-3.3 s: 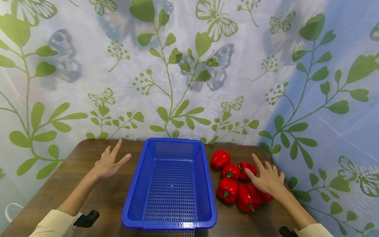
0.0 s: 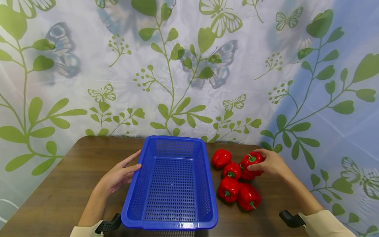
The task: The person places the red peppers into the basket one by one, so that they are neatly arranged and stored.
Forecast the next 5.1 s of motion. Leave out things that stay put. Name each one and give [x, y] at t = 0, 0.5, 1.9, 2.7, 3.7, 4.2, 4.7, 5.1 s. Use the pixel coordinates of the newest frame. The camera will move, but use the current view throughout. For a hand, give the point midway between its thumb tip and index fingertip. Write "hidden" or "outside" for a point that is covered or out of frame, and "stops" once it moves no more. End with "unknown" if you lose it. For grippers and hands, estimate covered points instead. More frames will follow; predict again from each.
red bell pepper: [253, 164] [233, 152] [183, 140] [167, 146] [162, 153] [161, 157] stops
right hand: [254, 160] [233, 148] [186, 137] [170, 144] [164, 150] [164, 155] stops

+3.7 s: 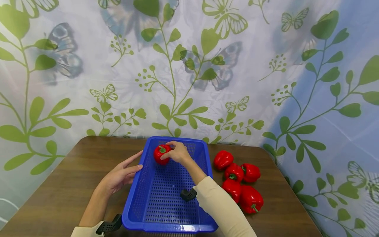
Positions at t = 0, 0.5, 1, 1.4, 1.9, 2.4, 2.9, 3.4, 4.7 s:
right hand: [165, 152] [166, 157] [165, 157] [165, 155] [166, 148] [175, 144] [190, 145] [208, 151] [247, 178]

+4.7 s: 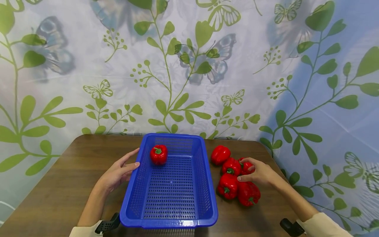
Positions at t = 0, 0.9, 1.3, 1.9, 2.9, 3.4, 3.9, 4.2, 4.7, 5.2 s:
red bell pepper: [248, 194] [248, 194] [249, 194] [250, 181] [242, 156] [236, 150] [227, 146] [219, 143] [206, 140] [192, 141]
right hand: [243, 171] [249, 188] [250, 189] [251, 176] [247, 154] [239, 147] [230, 141] [222, 139] [207, 135] [192, 138]

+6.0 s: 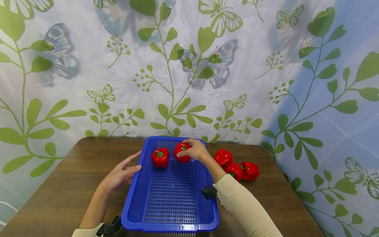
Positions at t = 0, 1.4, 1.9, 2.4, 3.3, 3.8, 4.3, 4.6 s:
right hand: [182, 149] [183, 154] [185, 152] [194, 147] [223, 148] [238, 154] [246, 160] [249, 165]

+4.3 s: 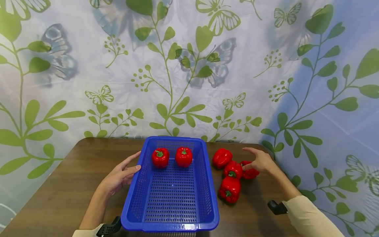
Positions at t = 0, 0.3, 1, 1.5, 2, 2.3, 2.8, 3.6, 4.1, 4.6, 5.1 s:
red bell pepper: [249, 170] [249, 170] [249, 170] [249, 169] [249, 167] [250, 165] [249, 159] [228, 147] [212, 146] [192, 147] [177, 150]
right hand: [246, 159] [249, 164] [248, 168] [248, 170] [251, 168] [253, 166] [253, 159] [231, 145] [215, 144] [194, 145] [179, 149]

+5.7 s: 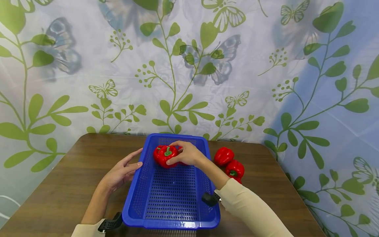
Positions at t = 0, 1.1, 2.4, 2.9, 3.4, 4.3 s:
red bell pepper: [168, 157] [160, 171] stops
right hand: [170, 155] [164, 172] [164, 172] [168, 171] [182, 160] [206, 155]

